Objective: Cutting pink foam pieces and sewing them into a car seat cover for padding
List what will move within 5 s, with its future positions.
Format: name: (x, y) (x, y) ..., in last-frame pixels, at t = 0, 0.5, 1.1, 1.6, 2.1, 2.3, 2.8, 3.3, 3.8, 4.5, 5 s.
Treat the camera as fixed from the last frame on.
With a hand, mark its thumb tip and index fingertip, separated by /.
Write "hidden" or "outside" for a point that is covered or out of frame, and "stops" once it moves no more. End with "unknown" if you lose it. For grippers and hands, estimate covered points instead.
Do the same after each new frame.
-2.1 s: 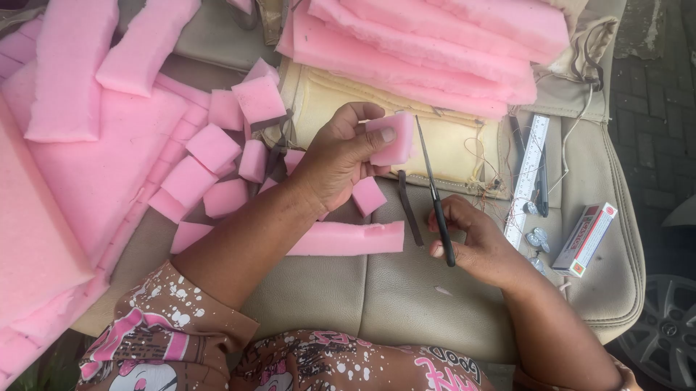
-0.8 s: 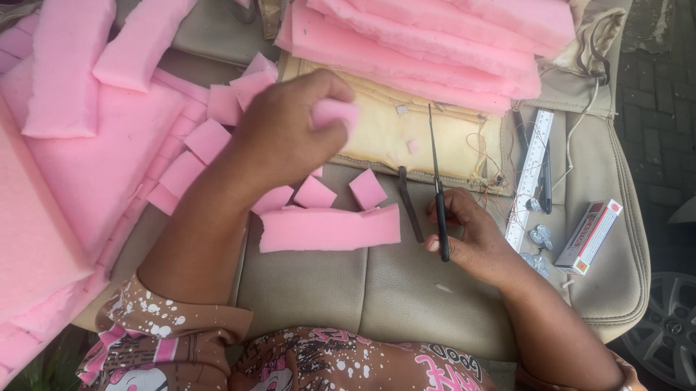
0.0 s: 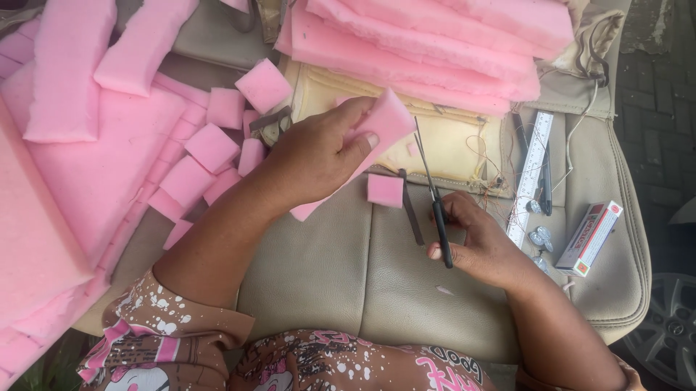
black-handled scissors: (435, 198) (423, 210) (417, 226) (414, 231) (451, 195) (436, 203) (429, 204) (429, 199) (432, 194) (437, 192) (427, 201)
pink foam strip: (353, 152) (367, 178) (350, 205) (347, 213) (350, 248) stops
pink foam cube: hidden hidden hidden hidden (385, 155) (391, 150) (386, 141) (385, 142) (394, 156) (394, 146) (383, 149)
left hand: (364, 139)/(372, 105) (390, 177)/(411, 108) (387, 207)/(418, 140) (381, 222)/(415, 156) (378, 167)/(400, 120) (382, 157)/(395, 126) (401, 152)/(391, 128) (403, 150)/(393, 129) (409, 164)/(402, 138) (399, 147)/(398, 122) (400, 166)/(393, 137)
right hand: (425, 247)/(433, 223) (429, 264)/(440, 242) (426, 283)/(433, 261) (418, 284)/(433, 278) (452, 249)/(438, 241) (433, 255)/(433, 233) (420, 253)/(432, 225) (420, 246)/(442, 239) (422, 239)/(442, 242) (426, 241)/(434, 228) (421, 246)/(436, 230)

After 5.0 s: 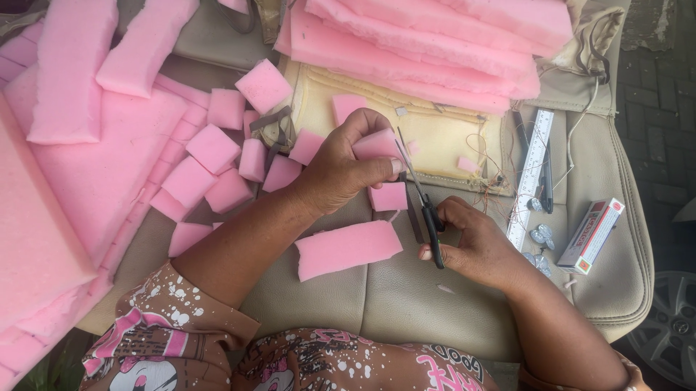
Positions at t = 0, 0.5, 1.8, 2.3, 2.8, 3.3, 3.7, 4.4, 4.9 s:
black-handled scissors: (425, 201) (433, 196) (438, 188) (447, 184) (436, 188) (431, 204) (428, 208) (424, 217) (423, 221)
pink foam strip: (348, 249) (348, 249) (348, 249) (343, 259) (354, 149) (383, 139) (392, 158) (382, 174) (387, 177)
pink foam cube: (377, 150) (379, 150) (322, 100) stops
small pink foam square: (387, 197) (387, 197) (394, 205) (381, 199) (364, 192) stops
left hand: (397, 166)/(389, 138) (396, 163)/(388, 139) (381, 211)/(380, 195) (378, 240)/(368, 208) (357, 143)/(364, 108) (362, 141)/(381, 90) (377, 161)/(401, 117) (378, 183)/(398, 132) (381, 185)/(398, 130)
right hand: (419, 246)/(434, 230) (425, 241)/(440, 229) (426, 236)/(435, 233) (430, 230)/(438, 227) (427, 236)/(433, 224) (432, 255)/(440, 240) (435, 262)/(436, 244) (428, 272)/(442, 265) (442, 280)/(431, 258)

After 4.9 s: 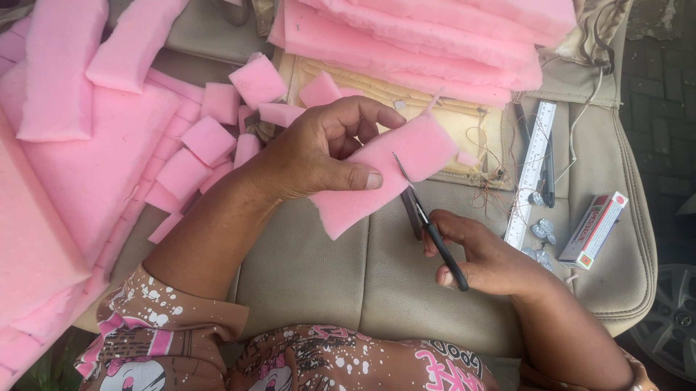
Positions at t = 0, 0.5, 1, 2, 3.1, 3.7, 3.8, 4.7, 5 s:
black-handled scissors: (422, 218) (416, 220) (414, 222) (418, 245) (427, 199) (424, 199) (425, 198) (433, 195) (424, 200)
pink foam strip: (384, 174) (381, 197) (373, 201) (310, 252) stops
pink foam block: hidden hidden hidden (423, 216) (383, 142) (383, 147) (384, 149) (375, 137) (380, 145)
left hand: (378, 182)/(395, 125) (382, 207)/(406, 153) (379, 211)/(404, 157) (356, 129)/(414, 191) (392, 155)/(390, 129) (407, 160)/(396, 138) (409, 164)/(399, 142) (382, 148)/(385, 132) (396, 164)/(394, 150)
right hand: (440, 278)/(430, 256) (428, 279)/(431, 257) (416, 272)/(442, 259) (447, 308)/(431, 284) (416, 250)/(427, 222) (412, 249)/(431, 237) (412, 247)/(430, 236) (423, 247)/(436, 232) (416, 250)/(437, 227)

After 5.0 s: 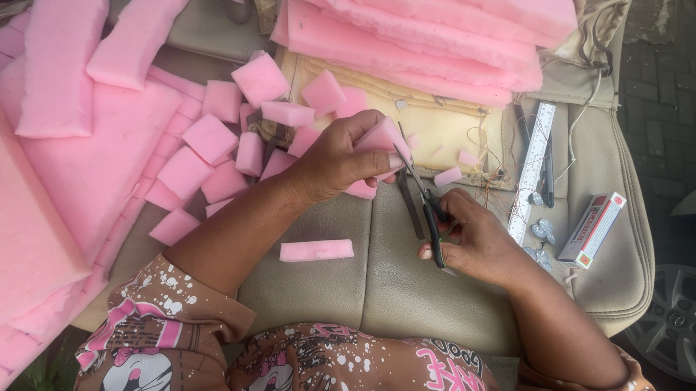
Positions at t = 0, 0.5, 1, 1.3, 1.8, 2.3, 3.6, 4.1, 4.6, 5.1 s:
black-handled scissors: (425, 200) (421, 199) (423, 197) (427, 191) (429, 190) (425, 193) (429, 190) (426, 187) (427, 181) (439, 178)
pink foam block: (383, 144) (375, 152) (379, 165) (389, 162) (380, 144) (393, 159) (384, 132) (385, 146) (389, 163) (337, 122)
left hand: (399, 163)/(396, 149) (394, 173)/(389, 164) (398, 168)/(399, 160) (399, 158)/(400, 154) (393, 142)/(397, 138) (405, 166)/(403, 148) (401, 161)/(395, 141) (393, 128)/(403, 122) (394, 142)/(407, 142) (338, 136)/(358, 113)
right hand: (417, 250)/(437, 227) (419, 245)/(445, 239) (420, 240)/(443, 239) (417, 242)/(437, 233) (419, 244)/(432, 231) (416, 243)/(426, 228) (421, 240)/(432, 225) (418, 238)/(436, 221) (418, 225)/(451, 210) (427, 215)/(452, 214)

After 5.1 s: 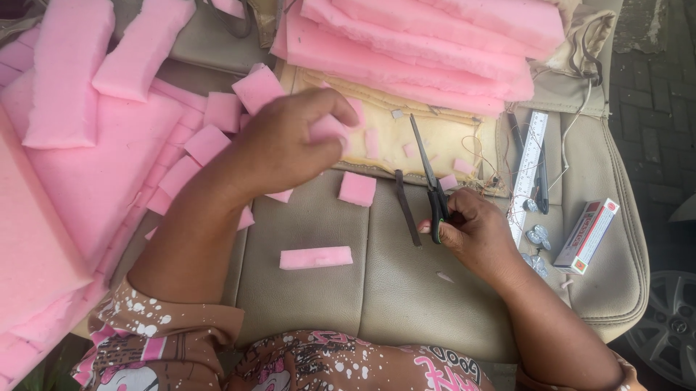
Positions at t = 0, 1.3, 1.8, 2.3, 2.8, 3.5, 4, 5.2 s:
black-handled scissors: (433, 185) (428, 188) (477, 186) (431, 200) (422, 204) (416, 206) (418, 209) (415, 202)
pink foam strip: (315, 257) (317, 267) (412, 219) (375, 118) (374, 118) (386, 146) (391, 149) (381, 175)
pink foam block: (329, 131) (257, 118) stops
left hand: (333, 145)/(352, 122) (345, 271)/(365, 233) (433, 206)/(425, 163) (364, 134)/(367, 118) (370, 136)/(366, 124) (379, 159)/(376, 156) (376, 148)/(376, 153) (399, 172)/(399, 166)
right hand: (422, 221)/(446, 219) (415, 224)/(441, 221) (405, 222)/(416, 197) (414, 249)/(424, 228) (416, 252)/(427, 237) (409, 253)/(423, 250) (410, 254)/(423, 246) (404, 249)/(414, 243)

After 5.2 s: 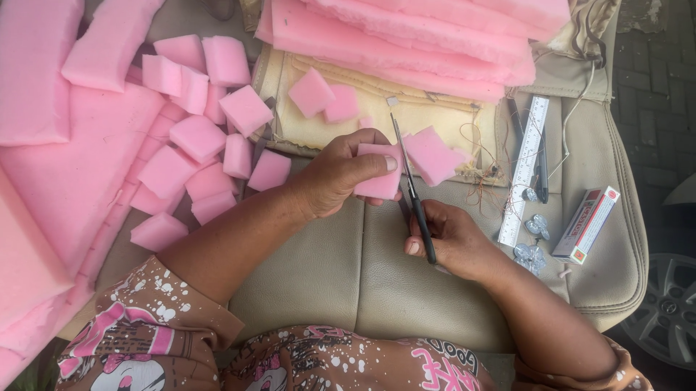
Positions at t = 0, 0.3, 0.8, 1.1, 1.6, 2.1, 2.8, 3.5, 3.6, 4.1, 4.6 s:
black-handled scissors: (413, 195) (413, 193) (413, 198) (412, 199) (412, 201) (438, 180) (442, 178) (436, 184) (430, 188) (423, 195) (420, 197)
pink foam strip: (378, 171) (374, 161) (370, 152) (363, 151) (371, 170) (359, 145) (240, 56) stops
ragged pink foam piece: (432, 155) (432, 155) (432, 155) (432, 155) (432, 155) (432, 155) (387, 133) (366, 134) (365, 127) (358, 111) (363, 124)
left hand: (397, 166)/(397, 160) (390, 161)/(391, 153) (380, 170)/(379, 161) (371, 168)/(371, 165) (377, 191)/(381, 185) (351, 143)/(367, 132) (383, 152)/(399, 137) (366, 141)/(377, 84) (358, 131)/(368, 78) (361, 114)/(352, 72) (373, 129)/(366, 101)
right hand: (402, 244)/(413, 238) (402, 245)/(412, 242) (406, 245)/(426, 226) (411, 241)/(436, 234) (407, 243)/(436, 236) (420, 227)/(432, 228) (423, 228)/(430, 224) (419, 237)/(423, 225) (419, 242)/(421, 225) (418, 249)/(421, 232) (411, 245)/(422, 229)

